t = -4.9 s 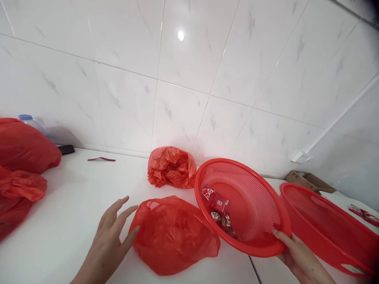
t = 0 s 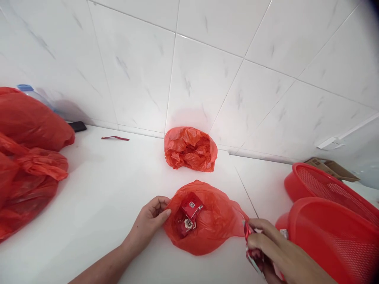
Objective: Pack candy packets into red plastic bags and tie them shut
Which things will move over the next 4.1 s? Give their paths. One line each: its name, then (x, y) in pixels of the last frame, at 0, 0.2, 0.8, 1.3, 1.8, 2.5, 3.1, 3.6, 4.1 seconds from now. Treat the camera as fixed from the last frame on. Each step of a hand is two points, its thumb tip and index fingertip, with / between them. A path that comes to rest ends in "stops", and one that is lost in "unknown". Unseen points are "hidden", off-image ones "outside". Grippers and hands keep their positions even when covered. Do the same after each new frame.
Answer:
red plastic bag: (201, 218) (202, 217) (198, 218) (205, 212) (211, 213) (212, 216) (216, 227) (214, 227) (211, 222)
red candy packets: hidden (252, 231) (213, 207) (213, 207) (213, 207) (213, 207) hidden hidden hidden
left hand: (171, 209)/(173, 207) (171, 208)/(173, 207) (172, 208)/(173, 207) (182, 200)/(181, 190) (169, 163)/(167, 159) (169, 185)/(169, 192) (217, 193)/(212, 198) (201, 197)/(204, 202) (203, 200)/(200, 207)

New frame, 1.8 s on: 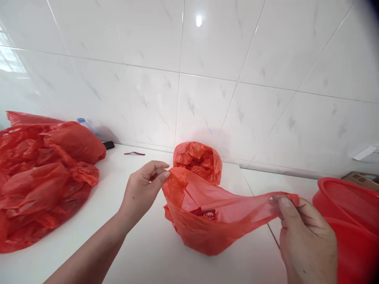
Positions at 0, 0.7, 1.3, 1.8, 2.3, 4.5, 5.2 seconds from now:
red plastic bag: (204, 217) (205, 224) (206, 235) (205, 236) (207, 234) (196, 227) (203, 221)
left hand: (169, 171)/(169, 168) (171, 191)/(170, 197) (211, 200)/(207, 205) (199, 204)/(201, 209) (201, 207)/(198, 214) unknown
right hand: (279, 197)/(275, 196) (270, 186)/(251, 192) (205, 208)/(202, 193) (216, 217)/(200, 193) (214, 210)/(208, 203) (200, 230)/(199, 210) (218, 212)/(216, 210)

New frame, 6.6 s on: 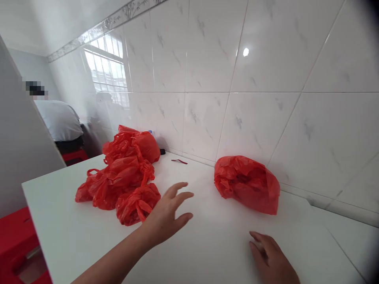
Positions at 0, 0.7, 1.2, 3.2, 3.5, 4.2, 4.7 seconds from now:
red plastic bag: hidden hidden (259, 201) outside outside outside outside
red plastic bag: hidden hidden hidden (246, 226) (248, 231) (245, 210) (221, 190)
left hand: (187, 212)/(194, 197) (236, 199)/(243, 182) (236, 197)/(237, 177) (254, 219)/(253, 198) (247, 205)/(249, 200) (215, 197)/(218, 192) (215, 200)/(212, 184)
right hand: (252, 242)/(250, 235) (245, 197)/(250, 186) (262, 202)/(262, 200) (317, 272)/(290, 270) (336, 282)/(309, 269) (332, 282)/(320, 282) outside/(304, 278)

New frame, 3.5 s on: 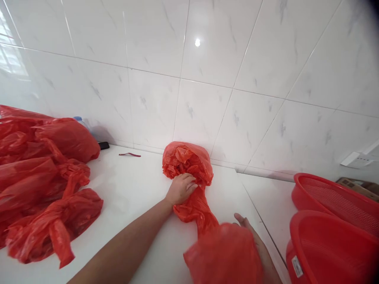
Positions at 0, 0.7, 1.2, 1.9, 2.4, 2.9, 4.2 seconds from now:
red plastic bag: (225, 256) (251, 273) (222, 279) (226, 231) (225, 227) (223, 227) (226, 213)
red plastic bag: (195, 208) (193, 191) (174, 179) (167, 183) stops
left hand: (196, 186)/(198, 181) (168, 187)/(171, 181) (170, 189)/(166, 175) (190, 221)/(196, 205) (202, 209)/(201, 211) (201, 212)/(198, 207) (200, 217)/(195, 195)
right hand: (244, 219)/(232, 218) (242, 220)/(237, 223) (245, 254)/(229, 225) (242, 223)/(242, 227) (235, 228)/(233, 233) (237, 229)/(241, 241) (273, 222)/(276, 218)

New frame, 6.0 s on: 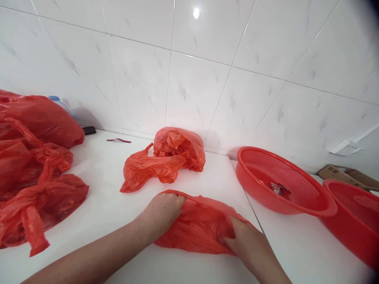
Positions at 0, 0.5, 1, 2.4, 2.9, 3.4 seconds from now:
red plastic bag: (200, 224) (202, 218) (199, 222) (186, 207) (197, 206) (200, 206)
small red and white candy packets: (280, 189) (280, 189) (280, 189) (280, 189) (284, 205) (290, 227)
left hand: (180, 208)/(180, 213) (178, 231)/(191, 207) (188, 199)/(190, 189) (168, 177)/(165, 183) (172, 182)/(172, 182) (183, 234)/(188, 217)
right hand: (229, 236)/(222, 229) (216, 226)/(220, 204) (227, 214)/(226, 223) (344, 283)/(329, 254) unknown

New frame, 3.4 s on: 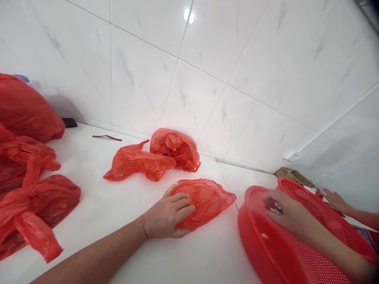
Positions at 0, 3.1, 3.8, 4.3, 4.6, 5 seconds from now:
red plastic bag: (203, 202) (198, 202) (193, 194) (193, 190) (198, 187) (195, 194)
small red and white candy packets: (275, 207) (189, 206) hidden hidden hidden hidden
left hand: (189, 226)/(192, 212) (174, 206)/(173, 208) (147, 192)/(147, 199) (169, 194)/(167, 170) (175, 157)/(171, 158) (178, 165)/(173, 158)
right hand: (265, 212)/(263, 210) (221, 185)/(223, 186) (236, 160)/(237, 164) (218, 175)/(223, 163) (240, 166)/(237, 168) (216, 165)/(199, 164)

